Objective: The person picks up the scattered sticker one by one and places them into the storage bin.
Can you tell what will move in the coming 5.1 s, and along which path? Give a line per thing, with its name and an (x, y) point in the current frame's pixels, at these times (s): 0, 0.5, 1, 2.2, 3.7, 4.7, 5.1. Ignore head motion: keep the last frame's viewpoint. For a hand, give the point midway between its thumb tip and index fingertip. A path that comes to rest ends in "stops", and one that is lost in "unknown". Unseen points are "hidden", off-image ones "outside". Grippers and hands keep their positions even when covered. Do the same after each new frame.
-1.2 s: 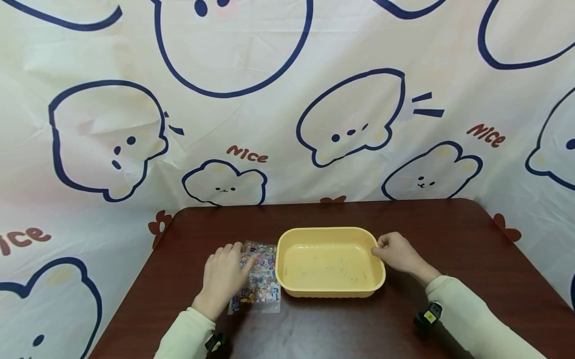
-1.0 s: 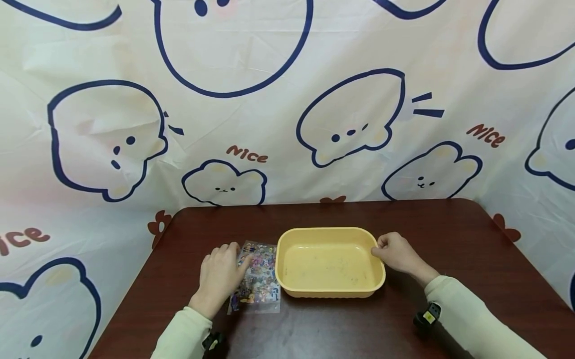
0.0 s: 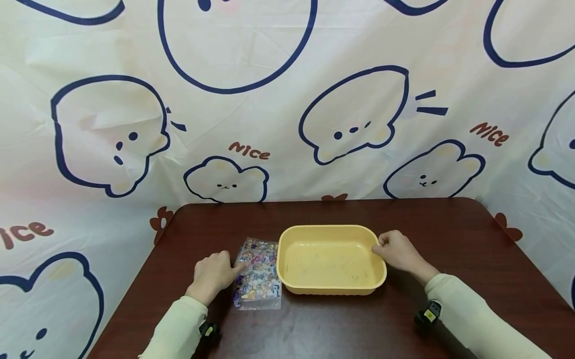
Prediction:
clear sticker sheet with pony border: (256, 270) (256, 270) (254, 269) (253, 267) (251, 251) (247, 227) (255, 227)
left hand: (232, 270) (235, 275) (233, 274) (229, 271) (228, 246) (220, 227) (229, 227)

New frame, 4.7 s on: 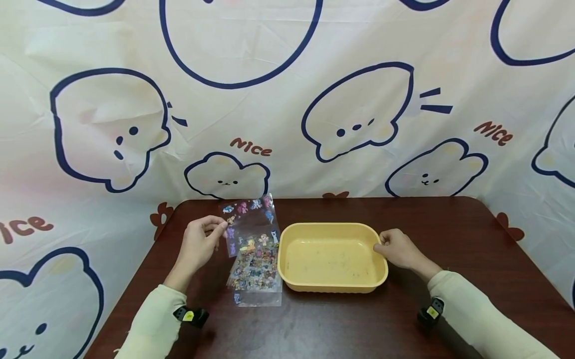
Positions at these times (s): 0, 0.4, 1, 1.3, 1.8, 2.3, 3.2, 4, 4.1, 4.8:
clear sticker sheet with pony border: (252, 225) (260, 226) (275, 230) (283, 236) (293, 240) (297, 244) (306, 257) (308, 260) (309, 260) (331, 264)
left hand: (221, 224) (230, 225) (247, 227) (254, 231) (264, 235) (272, 238) (285, 246) (285, 248) (285, 248) (281, 244)

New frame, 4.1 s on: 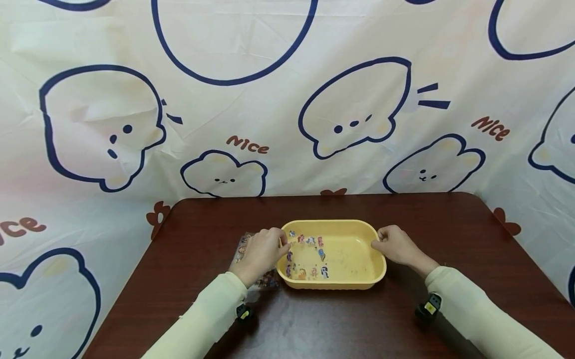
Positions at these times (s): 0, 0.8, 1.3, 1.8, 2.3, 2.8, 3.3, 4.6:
clear sticker sheet with pony border: (307, 257) (329, 261) stops
left hand: (283, 247) (279, 242) (272, 240) (264, 240) (256, 241) (248, 242) (241, 243) (238, 262)

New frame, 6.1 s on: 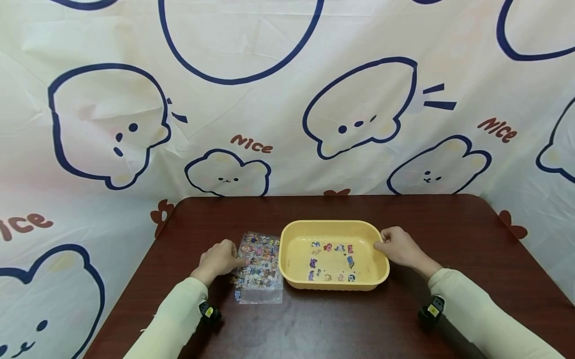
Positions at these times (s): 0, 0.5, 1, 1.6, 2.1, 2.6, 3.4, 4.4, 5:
clear sticker sheet with cartoon figures: (258, 261) (258, 261) (257, 260) (256, 258) (255, 254) (253, 250) (247, 240) (246, 231) (248, 227)
left hand: (235, 262) (236, 261) (234, 259) (231, 254) (229, 251) (228, 245) (224, 240) (224, 232) (225, 229)

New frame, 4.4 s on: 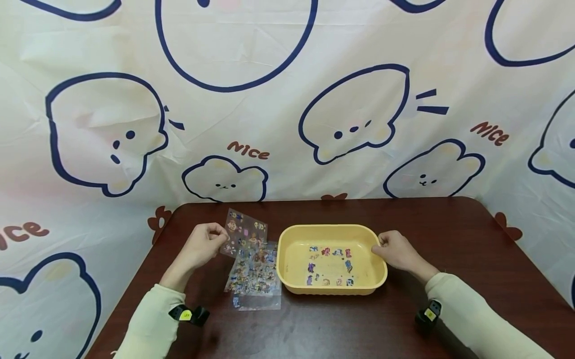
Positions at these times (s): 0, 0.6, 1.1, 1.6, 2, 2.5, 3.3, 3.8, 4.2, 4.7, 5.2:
clear sticker sheet with cartoon figures: (243, 236) (246, 232) (254, 232) (262, 233) (268, 235) (279, 245) (294, 256) (298, 258) (301, 259) (307, 264) (332, 265)
left hand: (221, 237) (223, 234) (230, 234) (238, 237) (244, 241) (256, 247) (273, 256) (275, 260) stops

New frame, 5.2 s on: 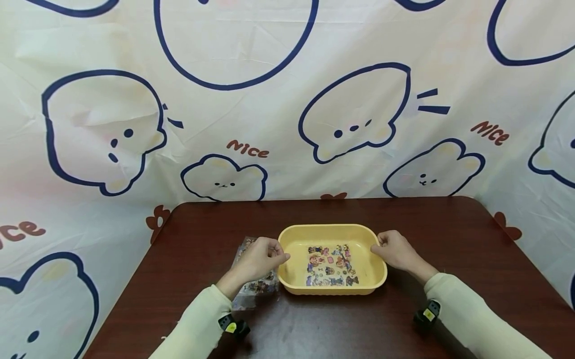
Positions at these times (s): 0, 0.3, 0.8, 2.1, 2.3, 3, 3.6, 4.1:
left hand: (279, 259) (275, 254) (269, 249) (252, 246) (251, 246) (243, 247) (236, 248) (233, 253)

